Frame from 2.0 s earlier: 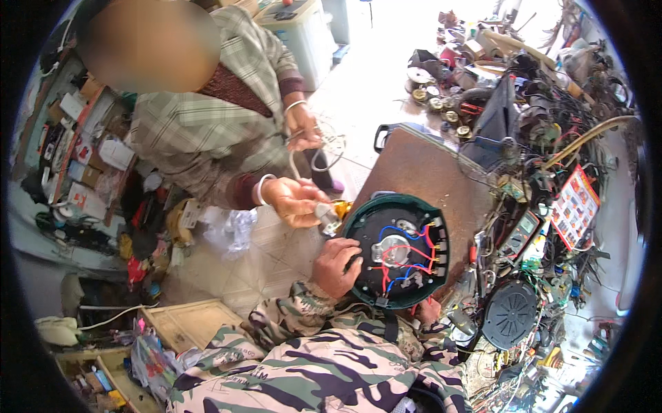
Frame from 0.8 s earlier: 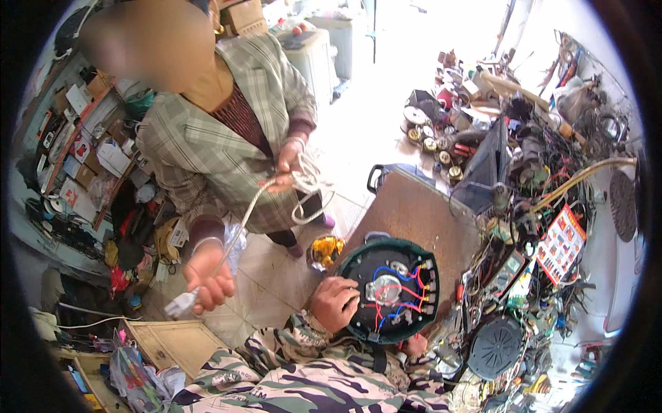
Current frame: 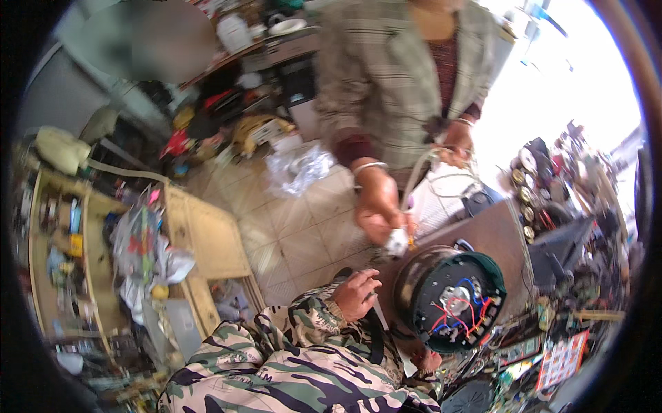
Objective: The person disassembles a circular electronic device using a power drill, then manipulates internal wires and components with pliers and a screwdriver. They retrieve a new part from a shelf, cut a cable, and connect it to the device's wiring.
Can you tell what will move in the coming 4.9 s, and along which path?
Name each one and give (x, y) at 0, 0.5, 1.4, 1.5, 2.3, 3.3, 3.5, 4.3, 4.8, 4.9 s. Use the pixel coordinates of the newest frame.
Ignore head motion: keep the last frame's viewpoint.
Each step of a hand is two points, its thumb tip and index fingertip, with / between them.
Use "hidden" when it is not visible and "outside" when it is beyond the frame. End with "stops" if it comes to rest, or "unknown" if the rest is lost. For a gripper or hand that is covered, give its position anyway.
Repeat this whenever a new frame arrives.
clear blister package with printed card: hidden hidden (113, 269) (113, 269) (142, 258) (88, 261) (103, 235) (272, 191) (365, 230) (372, 235)
left hand: (373, 296)/(379, 284) (322, 290)/(319, 279) (150, 285)/(144, 283) (149, 283)/(142, 281) (152, 261)/(155, 266) (120, 279)/(121, 258) (128, 258)/(134, 241) (257, 259)/(277, 224) (311, 264)/(331, 234) (318, 267)/(336, 242)
right hand: (428, 346)/(426, 350) (413, 291)/(416, 296) (277, 239)/(283, 236) (279, 237)/(284, 233) (277, 201)/(282, 197) (189, 222)/(199, 223) (141, 209)/(150, 214) (335, 189)/(319, 191) (417, 233)/(387, 214) (422, 240)/(391, 221)

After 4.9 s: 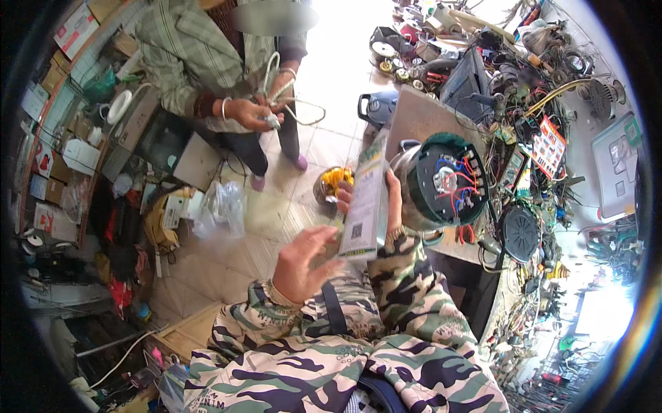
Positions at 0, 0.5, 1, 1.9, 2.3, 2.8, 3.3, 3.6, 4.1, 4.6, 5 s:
white power cord: (277, 95) (277, 95) (277, 95) (277, 95) (277, 95) (277, 95) (249, 175) (268, 164) (304, 154) (318, 128) (304, 176)
clear blister package with printed card: (366, 198) (413, 189) (431, 174) (476, 187) (500, 162) (500, 177) (482, 177) (475, 176) (506, 179) (500, 176) (516, 165)
left hand: (348, 265)/(340, 232) (337, 177)/(317, 154) (403, 221)/(391, 189) (455, 255)/(464, 227) (473, 216)/(479, 200) (250, 200)/(250, 204) (233, 155)/(238, 160) (258, 141)/(276, 144) (342, 115)/(363, 157) (483, 68)/(489, 129) (537, 144)/(522, 178)
right hand: (393, 169)/(354, 178) (431, 167)/(386, 178) (448, 157)/(410, 168) (485, 176)/(442, 175) (499, 162)/(467, 160) (513, 165)/(488, 162) (502, 165)/(476, 166) (493, 163)/(466, 166) (504, 177)/(500, 172) (495, 158)/(494, 157) (427, 133)/(419, 104)

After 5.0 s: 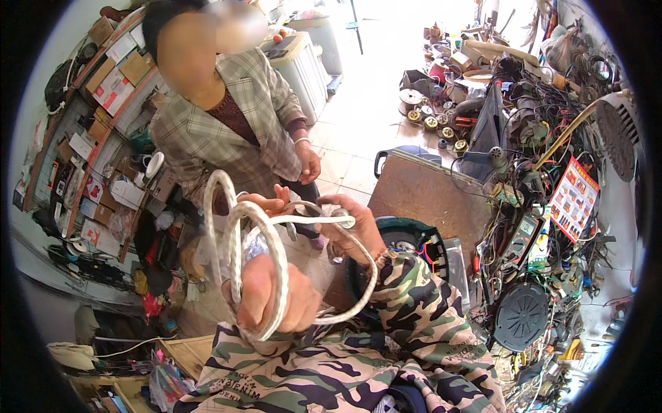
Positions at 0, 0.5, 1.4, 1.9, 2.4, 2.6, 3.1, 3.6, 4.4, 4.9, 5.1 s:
white power cord: (269, 248) (301, 228) (359, 287) (338, 233) (346, 203) (346, 203) (342, 207) (353, 200) (380, 225) (342, 215) (331, 210)
left hand: (230, 301)/(244, 320) (266, 238)/(277, 267) (365, 314)/(370, 309) (320, 216)/(339, 208) (345, 242)/(342, 215) (349, 242)/(344, 211) (347, 239)/(340, 213) (331, 225)/(333, 216) (293, 227)/(297, 217) (322, 229)/(325, 217) (316, 228)/(318, 219)
right hand: (318, 232)/(322, 199) (391, 210)/(397, 188) (306, 186)/(312, 167) (343, 270)/(332, 262) (331, 243)/(343, 221) (333, 238)/(343, 215) (346, 236)/(358, 210) (342, 239)/(356, 213) (562, 161)/(592, 156) (462, 204)/(466, 185) (350, 258)/(363, 215)

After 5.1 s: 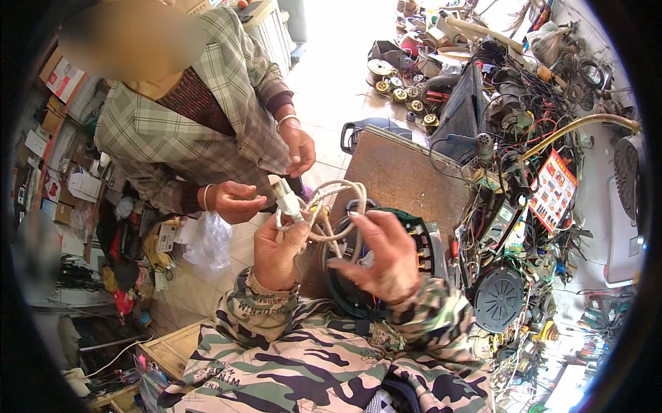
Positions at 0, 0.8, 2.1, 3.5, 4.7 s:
white power cord: (326, 212) (306, 211) (464, 143) hidden hidden
clear blister package with printed card: (437, 253) (437, 253) hidden (455, 258) (466, 254)
left hand: (301, 226)/(302, 213) (321, 243)/(318, 213) (269, 260)/(276, 247) (391, 281)/(392, 264) (437, 298)/(448, 292)
right hand: (342, 259)/(358, 212) (327, 238)/(329, 217) (428, 161)/(427, 164) (453, 273)/(450, 272) (467, 265)/(444, 256)

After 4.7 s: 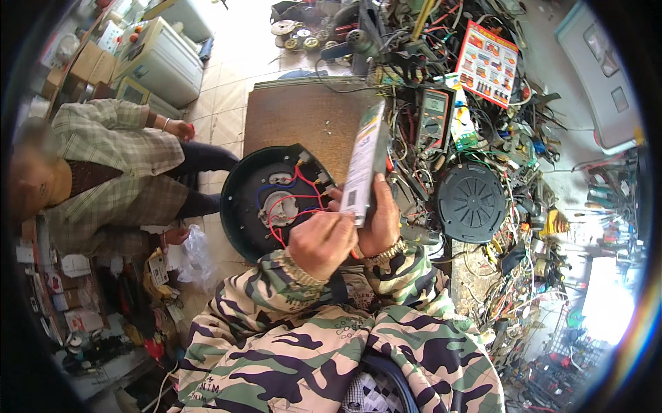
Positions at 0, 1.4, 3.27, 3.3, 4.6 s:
clear blister package with printed card: (364, 163) (349, 195) (413, 162) (419, 163) (461, 165)
black power cord with brown and white connector: hidden hidden (374, 166) (374, 167) (188, 252)
left hand: (348, 226)/(352, 215) (395, 232)/(396, 225) (348, 158)/(357, 145) (336, 153)/(347, 133) (211, 248)/(187, 247)
right hand: (381, 176)/(352, 176) (420, 175)/(400, 177) (422, 183)/(423, 163) (430, 183)/(434, 164) (162, 227)/(157, 211)

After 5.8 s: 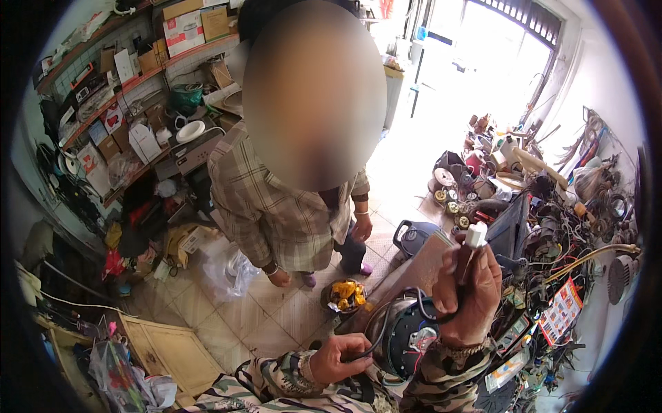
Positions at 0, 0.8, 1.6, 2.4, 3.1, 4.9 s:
black power cord with brown and white connector: (398, 315) (437, 373) (464, 359) (405, 325) (377, 296) (489, 351)
left hand: (371, 361)/(356, 361) (394, 378)/(377, 383) (438, 383)/(442, 361) (412, 356)/(413, 332) (394, 321)/(391, 300) (438, 309)/(437, 289)
right hand: (490, 254)/(464, 238) (489, 361)/(489, 345) (503, 364)/(508, 343) (480, 359)/(495, 332) (409, 354)/(423, 317) (457, 372)/(477, 345)

